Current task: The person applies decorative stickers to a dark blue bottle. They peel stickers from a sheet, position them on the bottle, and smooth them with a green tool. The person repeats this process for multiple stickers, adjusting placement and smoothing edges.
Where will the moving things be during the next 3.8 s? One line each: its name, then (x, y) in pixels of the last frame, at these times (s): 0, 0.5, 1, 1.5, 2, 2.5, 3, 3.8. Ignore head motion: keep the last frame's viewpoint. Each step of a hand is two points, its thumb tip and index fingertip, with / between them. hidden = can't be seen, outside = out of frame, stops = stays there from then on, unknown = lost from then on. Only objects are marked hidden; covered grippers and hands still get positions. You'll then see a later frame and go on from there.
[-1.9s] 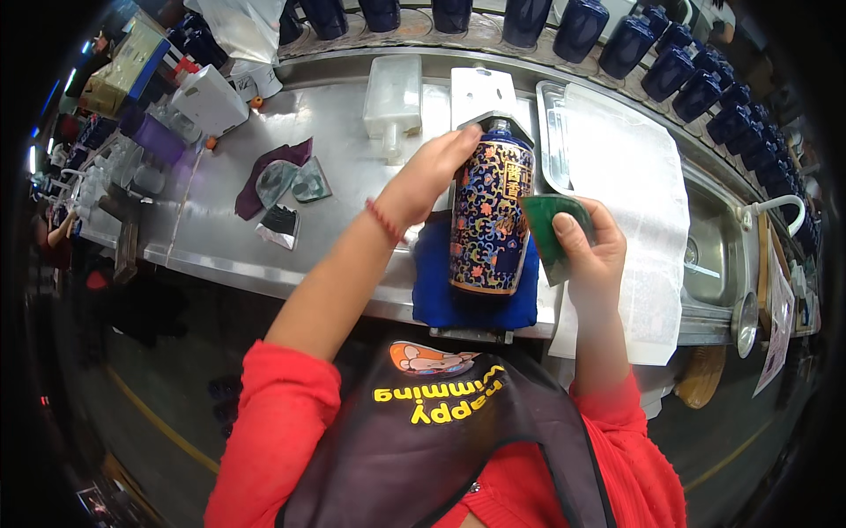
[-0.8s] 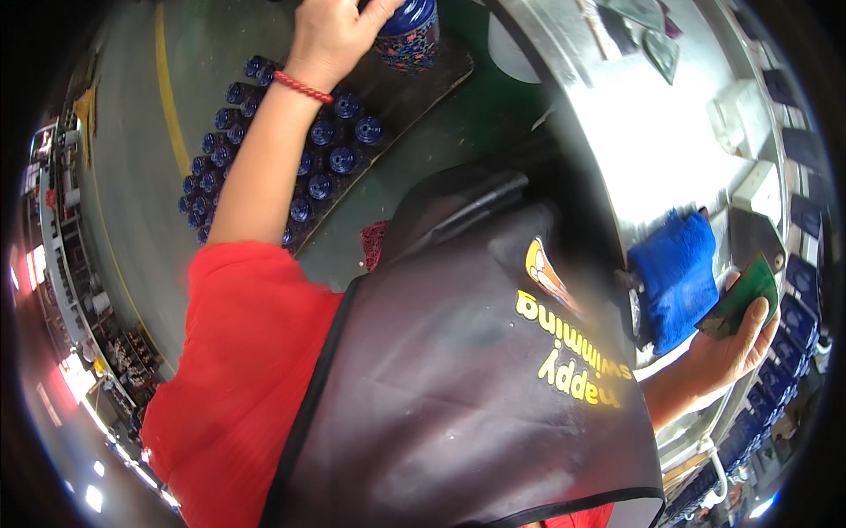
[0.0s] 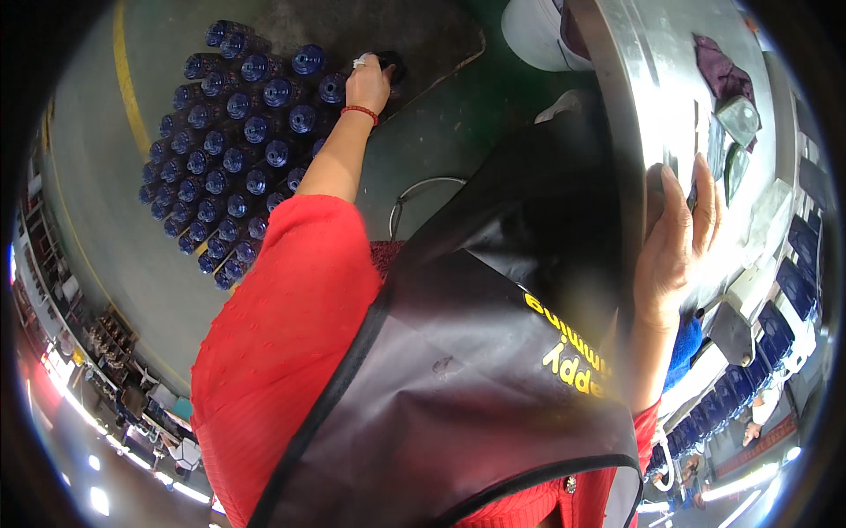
decorated dark blue bottle: (389, 69) (390, 95) hidden hidden hidden hidden hidden hidden
dark blue bottle: hidden hidden hidden (800, 219) (788, 230) (786, 349) (699, 367) (674, 266)
green scraper: (657, 191) (663, 187) (648, 220) hidden hidden hidden hidden hidden
white cover paper: (659, 324) (659, 324) (659, 324) (659, 324) (659, 324) (659, 324) (659, 324) (630, 357)
left hand: (391, 66)/(374, 64) (390, 101)/(377, 93) (411, 105)/(402, 82) (552, 233)/(571, 223) (596, 266)/(610, 263) (629, 288)/(660, 264) (659, 382)/(744, 371) (649, 332)/(716, 241)
right hand: (669, 196)/(665, 169) (650, 200)/(652, 178) (623, 231)/(623, 197) (787, 278)/(802, 275) (806, 248)/(811, 250) (799, 377)/(794, 382) (718, 392)/(722, 400) (680, 363)/(686, 349)

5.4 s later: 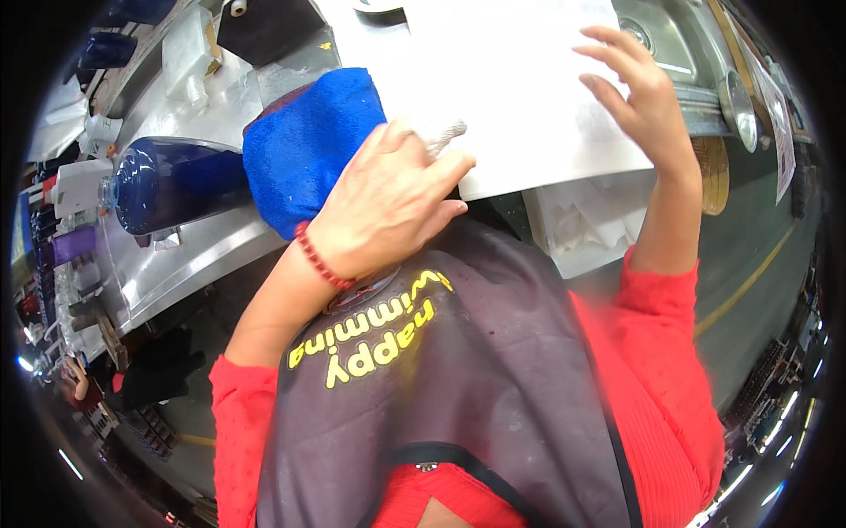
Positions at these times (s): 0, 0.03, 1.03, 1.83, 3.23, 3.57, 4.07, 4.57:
green scraper: hidden hidden (531, 224) (524, 219) (606, 233) (599, 73) (662, 247) hidden
white cover paper: (522, 92) (522, 92) (538, 81) (547, 83) outside hidden (703, 217) hidden
left hand: (442, 203)/(446, 162) (450, 201)/(460, 160) (474, 192)/(482, 154) (495, 169)/(499, 149) outside outside (644, 227)/(678, 210) (101, 277)/(66, 250)
right hand: (583, 56)/(571, 32) (595, 78)/(586, 54) (525, 179)/(510, 177) (519, 178)/(506, 184) (592, 233)/(574, 204) (659, 48)/(603, 6) (692, 238)/(675, 219) outside

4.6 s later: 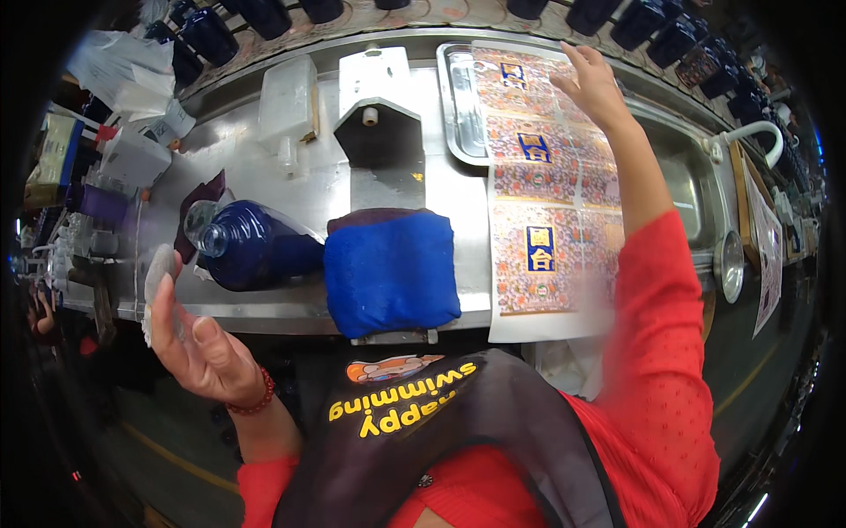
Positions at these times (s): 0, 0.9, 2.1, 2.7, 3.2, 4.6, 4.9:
dark blue bottle: (258, 247) (251, 217) (371, 226) (384, 220) (394, 205) (383, 210) (383, 210)
ornate patterned sticker: (510, 77) (505, 39) (542, 132) (534, 174) (528, 182) (387, 314) (390, 235)
left hand: (194, 321)/(154, 271) (250, 235)/(233, 187) (333, 170)/(384, 174) (343, 171)/(400, 173) (346, 159)/(403, 162) (353, 276)/(333, 239) (336, 194)/(346, 190)
right hand: (552, 76)/(562, 42) (534, 14)/(544, 10) (582, 90)/(595, 89) (575, 116)/(598, 121) (567, 133)/(594, 136) (427, 209)/(505, 199) (403, 156)/(426, 149)

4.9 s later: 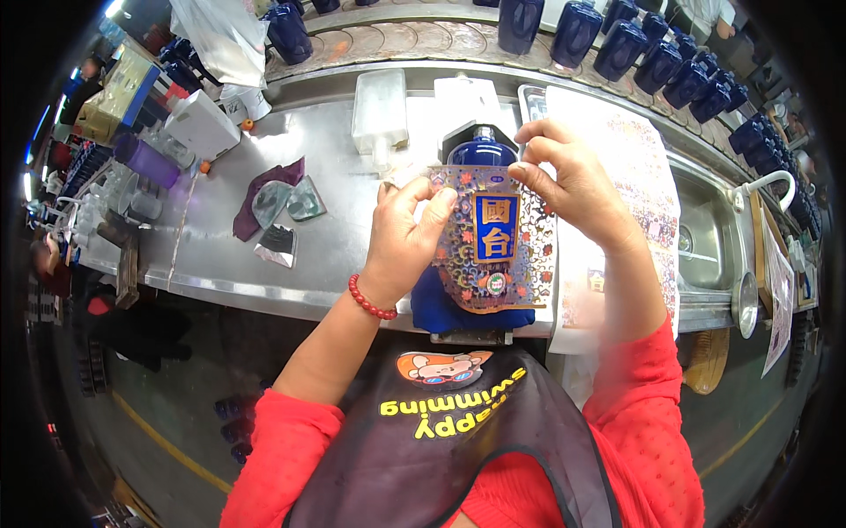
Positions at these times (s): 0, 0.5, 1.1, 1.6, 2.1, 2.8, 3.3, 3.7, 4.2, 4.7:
ornate patterned sticker: (493, 238) (487, 226) (486, 221) stops
left hand: (445, 195)/(448, 195) (441, 172)/(445, 186) (473, 248)/(454, 174) (470, 249)/(448, 171) (467, 255)/(444, 163) (460, 285)/(442, 171) (466, 245)/(457, 169) (475, 249)/(459, 171) (469, 256)/(455, 169) (469, 278)/(456, 168)
right hand: (512, 173)/(529, 171) (508, 163)/(527, 167) (500, 241)/(519, 180) (502, 242)/(517, 175) (506, 246)/(523, 169) (506, 288)/(531, 174) (501, 265)/(521, 174) (500, 264)/(519, 172) (500, 265)/(517, 172) (496, 280)/(516, 171)

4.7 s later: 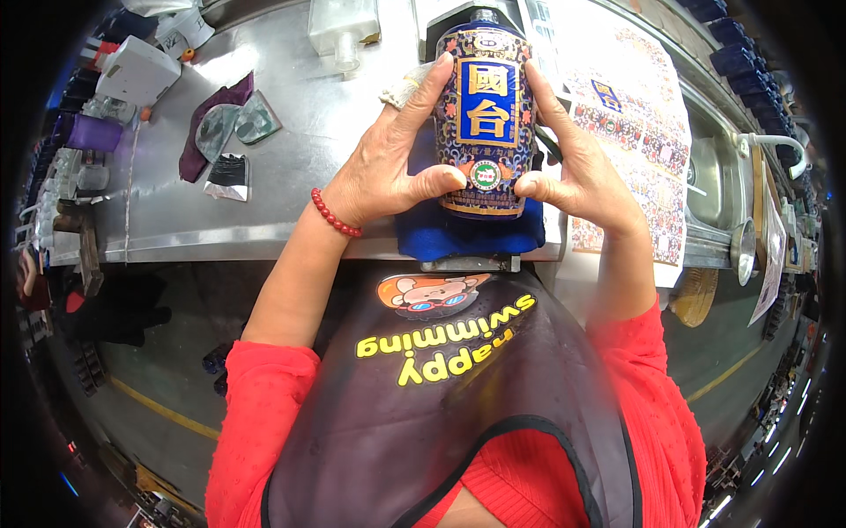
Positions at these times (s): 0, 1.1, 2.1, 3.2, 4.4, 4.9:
green scraper: (547, 145) (548, 151) (550, 131) (594, 128) (503, 181) (549, 165)
ornate patterned sticker: (486, 116) (488, 120) (492, 126) (487, 120) (504, 119) (502, 119)
left hand: (472, 195)/(449, 57) (468, 203)/(449, 65) (472, 156)/(435, 46) (458, 227)/(413, 81) (477, 223)/(451, 121) (472, 246)/(472, 189)
right hand: (504, 197)/(527, 65) (512, 211)/(528, 70) (514, 172)/(536, 62) (567, 148)/(579, 86) (522, 206)/(504, 178) (551, 177)/(552, 152)

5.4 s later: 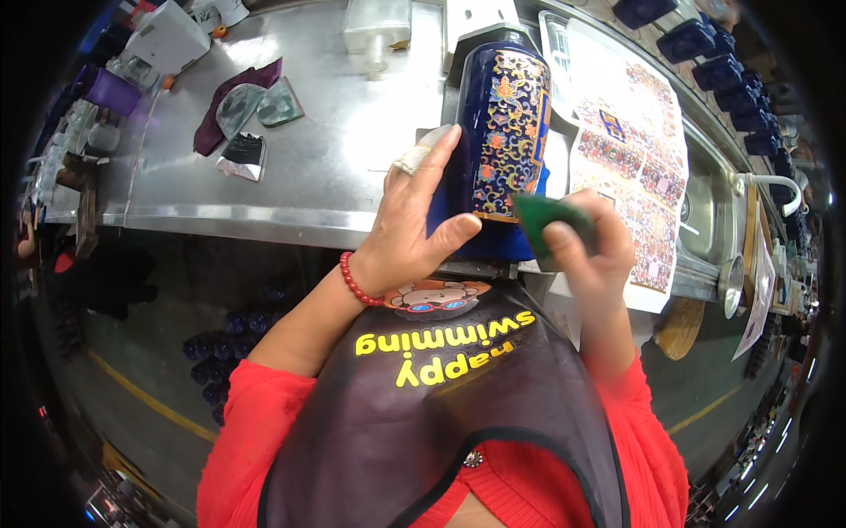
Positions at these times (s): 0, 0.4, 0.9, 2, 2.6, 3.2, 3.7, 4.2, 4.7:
dark blue bottle: (502, 132) (503, 131) (503, 116) (502, 127) (504, 129) (502, 119) (499, 128) (493, 127) (496, 111)
green scraper: (549, 224) (528, 208) (502, 160) (558, 166) (551, 168) (568, 158) (579, 157) hidden hidden
ornate patterned sticker: (514, 135) (515, 131) (522, 98) (514, 137) (510, 138) (518, 123) (492, 129) (484, 128) (488, 109)
left hand: (485, 227)/(455, 128) (469, 206)/(451, 129) (474, 226)/(453, 138) (493, 192)/(481, 79) (504, 144)/(481, 59) (511, 249)/(531, 147) (490, 226)/(491, 125) (470, 215)/(494, 156) (502, 251)/(521, 185)
right hand: (545, 226)/(551, 208) (538, 199)/(533, 160) (524, 144)/(516, 111) (563, 157)/(571, 133) (557, 155)/(564, 134) (576, 148)/(577, 125) (586, 149)/(589, 124) (505, 239)/(536, 174) (505, 235)/(528, 178)

